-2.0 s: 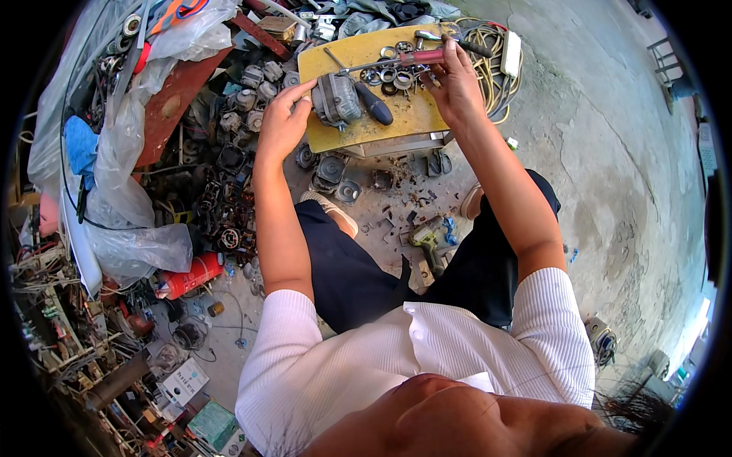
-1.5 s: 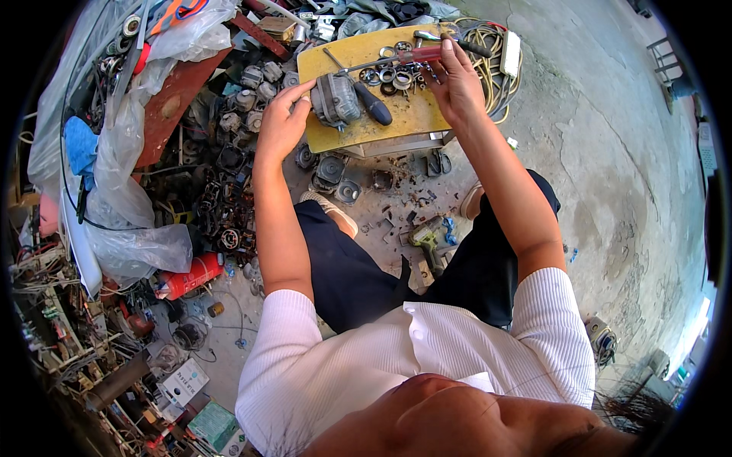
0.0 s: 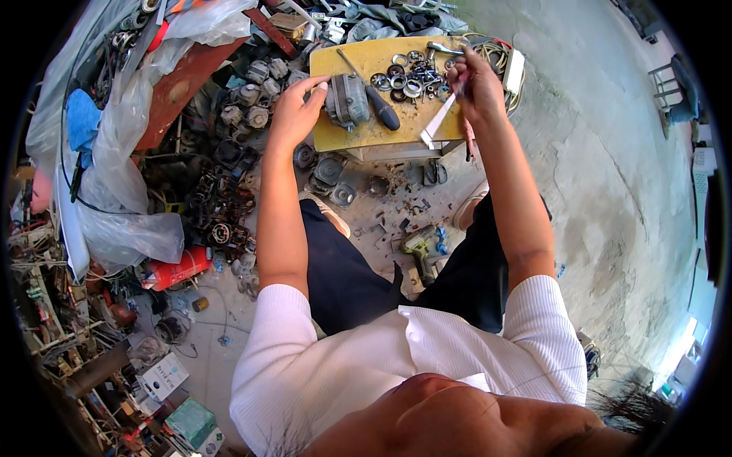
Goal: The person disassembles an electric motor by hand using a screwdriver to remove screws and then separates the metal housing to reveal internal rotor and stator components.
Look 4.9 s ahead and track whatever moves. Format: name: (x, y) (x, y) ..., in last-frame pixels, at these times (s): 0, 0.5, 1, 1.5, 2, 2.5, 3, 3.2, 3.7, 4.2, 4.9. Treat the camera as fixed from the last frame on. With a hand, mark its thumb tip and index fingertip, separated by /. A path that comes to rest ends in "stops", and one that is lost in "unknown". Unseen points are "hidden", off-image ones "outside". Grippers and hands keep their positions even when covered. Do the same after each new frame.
red-handled screwdriver: (448, 105) (410, 111) (396, 114) (398, 118) (396, 119) (419, 114) (455, 74) (443, 75) (431, 91) (418, 99) (414, 95)
left hand: (324, 85)/(324, 77) (331, 77)/(327, 76) (328, 80)/(327, 79) (329, 81)/(328, 78) (329, 81)/(330, 77) (330, 82)/(330, 77) (329, 84)/(323, 72) (348, 127)/(329, 69) (355, 135)/(339, 75) (342, 119)/(329, 78) (340, 119)/(328, 78)
right hand: (467, 48)/(458, 51) (364, 68)/(371, 81) (357, 74)/(363, 77) (360, 70)/(368, 76) (360, 74)/(367, 77) (387, 65)/(391, 66) (450, 38)/(441, 48) (481, 49)/(454, 56) (477, 74)/(459, 91) (459, 77)/(439, 97) (459, 75)/(444, 93)

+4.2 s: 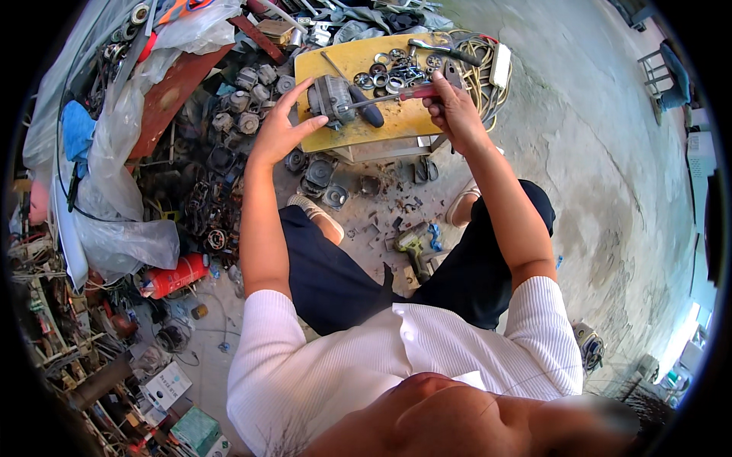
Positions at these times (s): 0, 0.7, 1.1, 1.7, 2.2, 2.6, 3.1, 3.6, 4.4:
left hand: (326, 119)/(313, 80) (325, 120)/(312, 80) (322, 119)/(310, 79) (322, 123)/(310, 80) (318, 120)/(308, 81) (317, 120)/(310, 81) (308, 111)/(304, 94) (314, 122)/(313, 114) (248, 111)/(231, 101)
right hand: (440, 72)/(421, 93) (440, 70)/(426, 89) (433, 70)/(432, 93) (431, 71)/(427, 71) (441, 73)/(430, 67) (441, 78)/(428, 74) stops

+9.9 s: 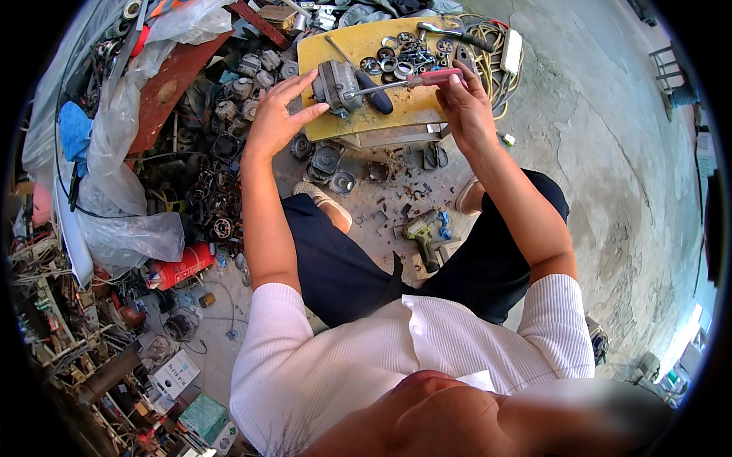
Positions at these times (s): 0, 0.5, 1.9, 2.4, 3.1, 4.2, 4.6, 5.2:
red-handled screwdriver: (407, 82) (408, 82) (409, 79) (408, 78) (410, 78) (408, 82) (405, 71) (397, 60)
right hand: (455, 74)/(453, 61) (454, 74)/(452, 62) (455, 67)/(454, 56) (456, 67)/(454, 56) (459, 67)/(453, 58) (453, 69)/(449, 65) (449, 57)/(443, 53) (437, 45)/(434, 37)

